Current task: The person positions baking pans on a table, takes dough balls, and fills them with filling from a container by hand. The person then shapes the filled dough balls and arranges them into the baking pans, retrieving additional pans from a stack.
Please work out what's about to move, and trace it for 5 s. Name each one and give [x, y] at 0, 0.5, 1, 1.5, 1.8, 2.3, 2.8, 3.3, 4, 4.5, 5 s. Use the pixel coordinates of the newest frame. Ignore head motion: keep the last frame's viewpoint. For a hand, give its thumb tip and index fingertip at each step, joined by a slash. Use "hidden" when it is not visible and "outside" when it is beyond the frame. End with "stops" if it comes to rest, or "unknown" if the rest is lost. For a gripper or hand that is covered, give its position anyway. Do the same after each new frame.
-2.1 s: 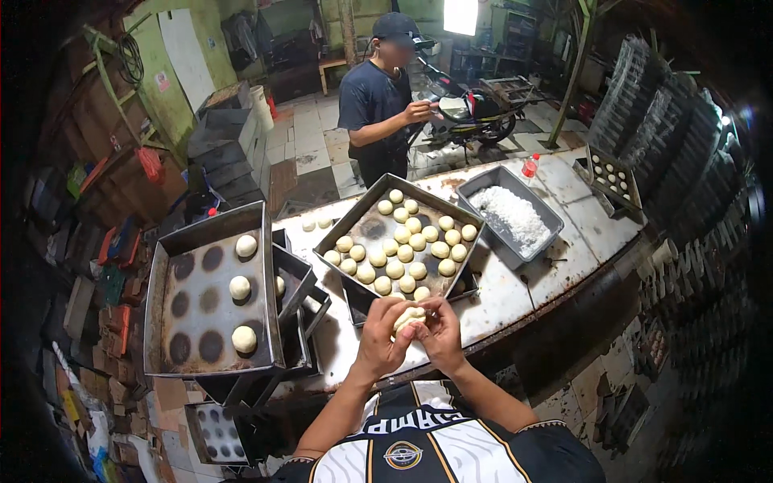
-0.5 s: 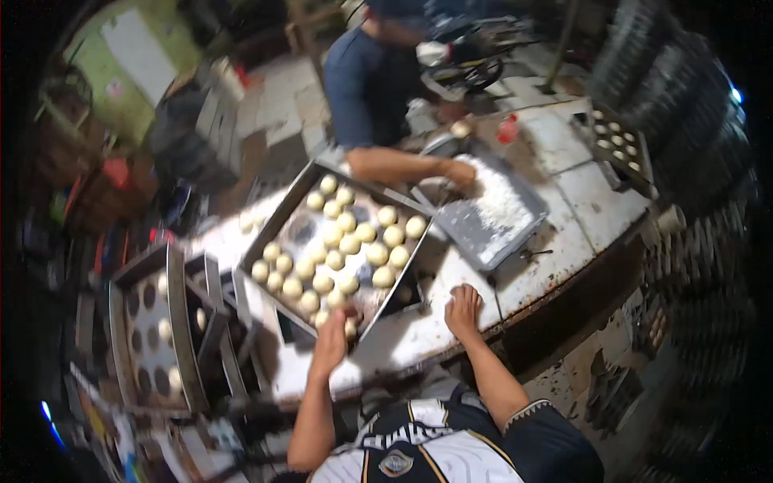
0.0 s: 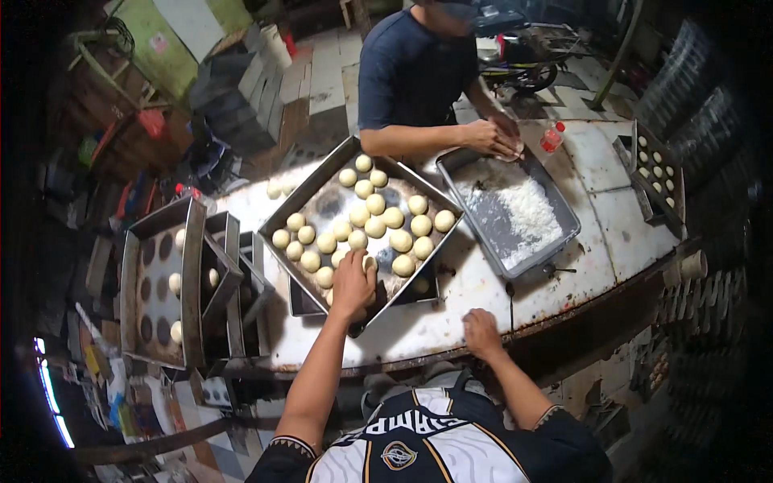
dough ball: hidden hidden [130, 286] [158, 291] stops
dough ball: [368, 263] [355, 300] [287, 379] [268, 383] [278, 356] [377, 322] [373, 343] [371, 338] [372, 333] [363, 323] [362, 304]
left hand: [371, 268]/[364, 254] [358, 307]/[352, 292] [296, 383]/[293, 373] [273, 388]/[274, 374] [288, 356]/[292, 345] [387, 327]/[386, 308] [379, 338]/[376, 328] [382, 337]/[372, 324] [374, 325]/[371, 315] [368, 319]/[361, 307] [372, 300]/[364, 289]
right hand: [465, 314]/[465, 308] [488, 303]/[489, 305] [139, 295]/[126, 284] [162, 278]/[141, 276] [252, 333]/[256, 318] [522, 242]/[520, 237] [516, 246]/[512, 242] [504, 250]/[497, 241] [492, 242]/[489, 237] [487, 243]/[484, 240] [481, 238]/[480, 236]

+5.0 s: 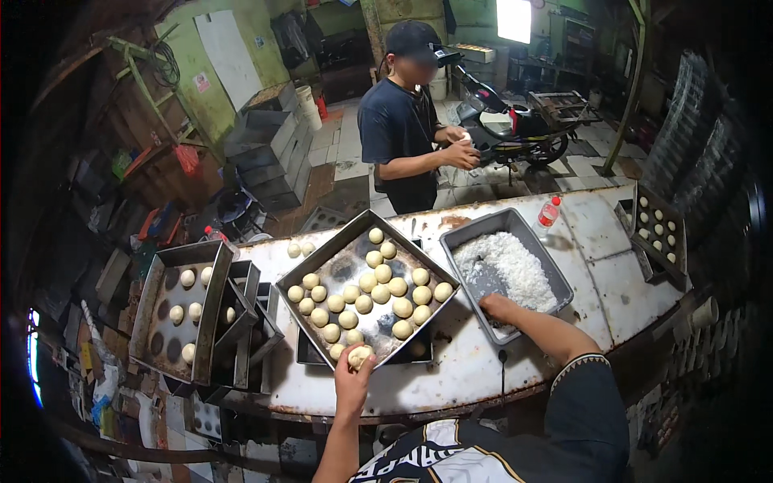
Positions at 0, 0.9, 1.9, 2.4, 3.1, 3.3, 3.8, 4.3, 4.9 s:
dough ball: [360, 357] [414, 336] [292, 422] [352, 404] hidden hidden hidden [164, 354] [171, 353]
dough ball: [402, 328] [402, 328] [402, 328] [402, 328] [404, 331] [404, 330] [329, 401] [277, 427] [264, 397]
left hand: [369, 355]/[364, 345] [413, 346]/[422, 327] [302, 415]/[311, 400] [353, 397]/[363, 393] [402, 334]/[388, 333] [406, 332]/[395, 329] [327, 408]/[328, 393] [281, 430]/[285, 423] [275, 403]/[277, 393]
right hand: [480, 309]/[479, 307] [427, 355]/[421, 338] [291, 443]/[282, 422] [359, 407]/[369, 383] [453, 384]/[455, 379] [448, 389]/[449, 383] [468, 367]/[469, 370] [168, 352]/[156, 344] [233, 360]/[230, 347]

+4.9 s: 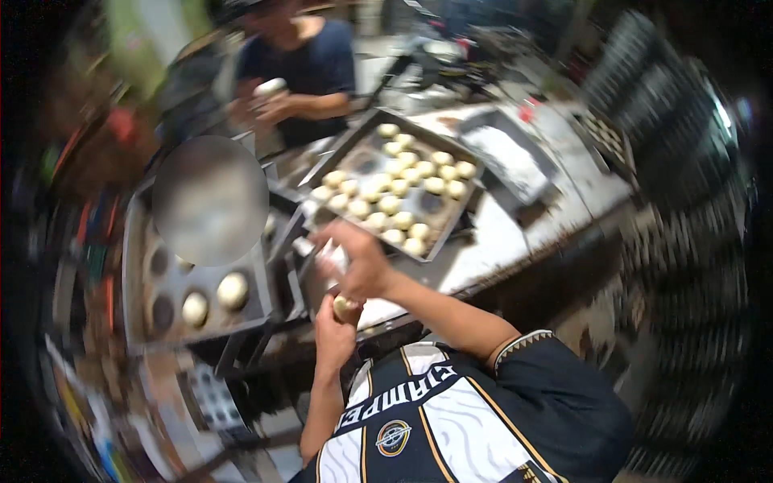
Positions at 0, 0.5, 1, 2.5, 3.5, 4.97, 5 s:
dough ball: [345, 308] [448, 243] [450, 243] [450, 194] [425, 251] hidden hidden
dough ball: [435, 185] [435, 185] [435, 185] [435, 185] [435, 185] [438, 200] [436, 210]
left hand: [363, 307]/[357, 298] [461, 240]/[456, 231] [460, 237]/[454, 234] [467, 207]/[447, 181] [422, 258]/[425, 236] [435, 210]/[427, 203] [432, 220]/[425, 212]
right hand: [322, 256]/[314, 241] [505, 180]/[505, 172] [469, 175]/[466, 166] [470, 212]/[456, 193] [431, 278]/[434, 251] [491, 259]/[492, 255] [493, 261]/[494, 258]

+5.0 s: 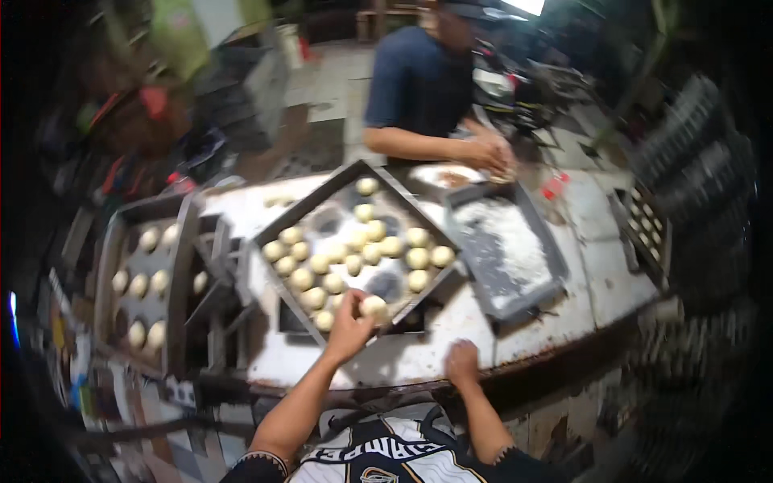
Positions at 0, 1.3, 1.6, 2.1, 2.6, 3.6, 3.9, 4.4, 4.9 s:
dough ball: [373, 309] [247, 398] [289, 380] [375, 338] [358, 352] [491, 283] [460, 286] [315, 373] [285, 397]
left hand: [373, 314]/[368, 303] [267, 406]/[265, 388] [280, 367]/[281, 352] [379, 339]/[378, 328] [361, 349]/[358, 340] [498, 281]/[495, 279] [463, 290]/[466, 270] [317, 387]/[332, 352] [285, 392]/[297, 363]
right hand: [458, 354]/[460, 351] [107, 316]/[81, 304] [234, 351]/[239, 347] [488, 246]/[487, 234] [484, 242]/[481, 236] [503, 249]/[504, 239] [476, 300]/[469, 287] [328, 379]/[335, 344] [292, 417]/[273, 401]

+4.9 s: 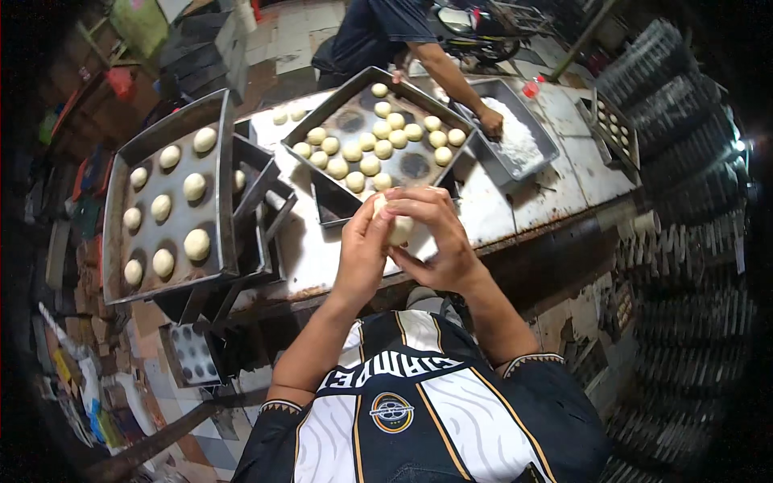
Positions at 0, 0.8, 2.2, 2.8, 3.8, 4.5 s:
dough ball: [394, 220] hidden hidden [326, 277] stops
dough ball: [443, 156] [443, 156] [285, 328] [282, 394] hidden [265, 413]
left hand: [393, 215]/[394, 189] [446, 180]/[439, 179] [275, 324]/[279, 318] [269, 390]/[275, 386] [251, 414]/[255, 410] [260, 412]/[264, 405]
right hand: [401, 246]/[397, 208] [470, 222]/[474, 215] [358, 277]/[342, 253] [344, 281]/[335, 259] [229, 356]/[233, 345] [207, 347]/[213, 342]

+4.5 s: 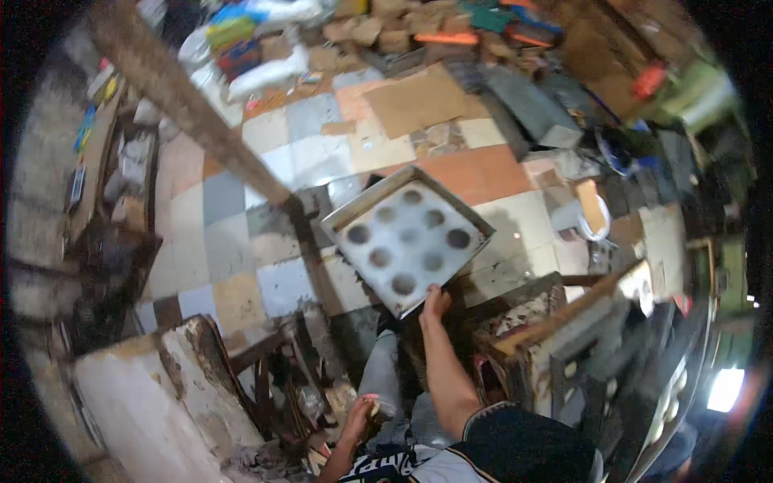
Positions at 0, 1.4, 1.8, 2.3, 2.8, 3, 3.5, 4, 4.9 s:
dough ball: outside outside outside hidden hidden hidden outside [661, 456] [660, 453]
dough ball: [373, 408] hidden hidden hidden hidden hidden [410, 419] hidden hidden
square metal baking pan: [407, 240] [679, 420] [674, 405] [670, 399] stops
left hand: [370, 397]/[376, 395] [449, 325]/[451, 327] [429, 345]/[423, 340] [424, 349]/[424, 338] [439, 372]/[435, 376] [433, 394]/[429, 401] [408, 400]/[407, 404] [434, 393]/[430, 388] [426, 396]/[427, 383]
right hand: [429, 286]/[431, 287] [643, 482]/[652, 474] [638, 469]/[642, 470] outside [534, 464]/[550, 461] [537, 464]/[550, 460] outside [664, 458]/[664, 447] unknown

